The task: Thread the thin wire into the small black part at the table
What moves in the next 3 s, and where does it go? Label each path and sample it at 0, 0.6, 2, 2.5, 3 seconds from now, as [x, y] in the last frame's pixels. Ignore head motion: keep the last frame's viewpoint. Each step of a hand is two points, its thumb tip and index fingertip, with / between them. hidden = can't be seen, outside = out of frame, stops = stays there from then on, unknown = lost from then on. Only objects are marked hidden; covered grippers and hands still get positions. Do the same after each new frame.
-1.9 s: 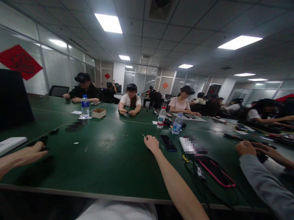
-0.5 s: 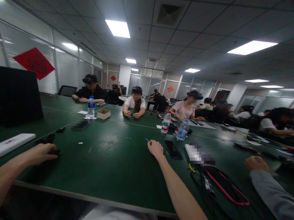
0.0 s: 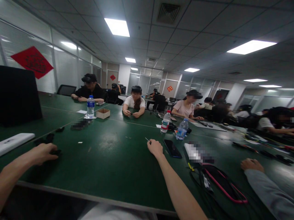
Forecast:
thin metal wire tool with black handle: [148, 141] [149, 141] [135, 139] [81, 150] [83, 150]
small black plastic part: hidden hidden [59, 151] [66, 149] [70, 147]
right hand: [148, 142]/[149, 143] [148, 143]/[148, 143] [132, 141]/[132, 142] [73, 147]/[71, 150] [76, 145]/[78, 149]

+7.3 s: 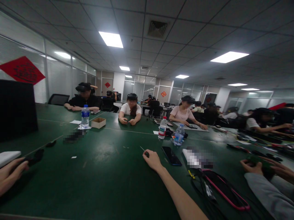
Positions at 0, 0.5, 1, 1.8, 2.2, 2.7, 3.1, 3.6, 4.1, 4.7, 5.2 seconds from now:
thin metal wire tool with black handle: [146, 153] [146, 153] [142, 151] [141, 146] [140, 147] [140, 151] [139, 153] [139, 152] [135, 153] [133, 151] [139, 148]
small black plastic part: hidden [71, 153] [130, 149] [133, 150] [130, 150] [129, 148] [129, 149] [128, 149] [128, 147] [127, 145] [126, 145]
right hand: [144, 155]/[143, 155] [143, 155]/[143, 155] [140, 151]/[139, 150] [137, 151]/[137, 149] [137, 149]/[137, 148] [139, 150]/[143, 154] [138, 151]/[142, 154] [137, 152]/[140, 154] [134, 152]/[138, 155] [133, 151]/[136, 154] [139, 148]/[140, 151]

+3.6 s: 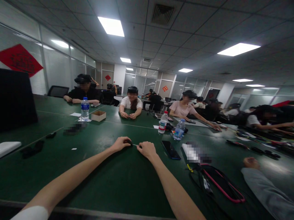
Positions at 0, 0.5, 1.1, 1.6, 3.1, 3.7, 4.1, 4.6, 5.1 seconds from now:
thin metal wire tool with black handle: [139, 146] [136, 147] [134, 145] [139, 142] [134, 145] [138, 140] [136, 144] [134, 145] [140, 141]
left hand: [131, 145]/[132, 142] [130, 142]/[131, 141] [129, 139]/[130, 140] [128, 137]/[129, 138] [130, 139]/[130, 139] [129, 137]/[129, 137] [128, 138]/[129, 138] [129, 141]/[130, 139] [130, 141]/[130, 141]

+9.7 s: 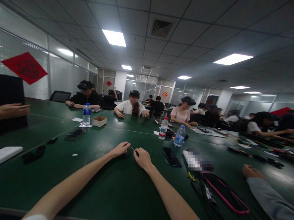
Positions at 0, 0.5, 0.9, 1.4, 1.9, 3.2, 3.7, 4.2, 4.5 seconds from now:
thin metal wire tool with black handle: [136, 153] [136, 152] [136, 153] [135, 153] [136, 153] [129, 158] [136, 152] stops
left hand: [131, 143]/[129, 148] [131, 144]/[130, 148] [130, 143]/[129, 148] [128, 141]/[129, 148] [128, 141]/[128, 148] [127, 139]/[127, 145] [129, 141]/[129, 144] [127, 141]/[128, 145] [126, 143]/[127, 144]
right hand: [135, 152]/[135, 153] [135, 151]/[135, 152] [134, 152]/[134, 153] [134, 153]/[134, 154] [134, 151]/[134, 153] [129, 158]/[130, 159] [134, 151]/[134, 153] stops

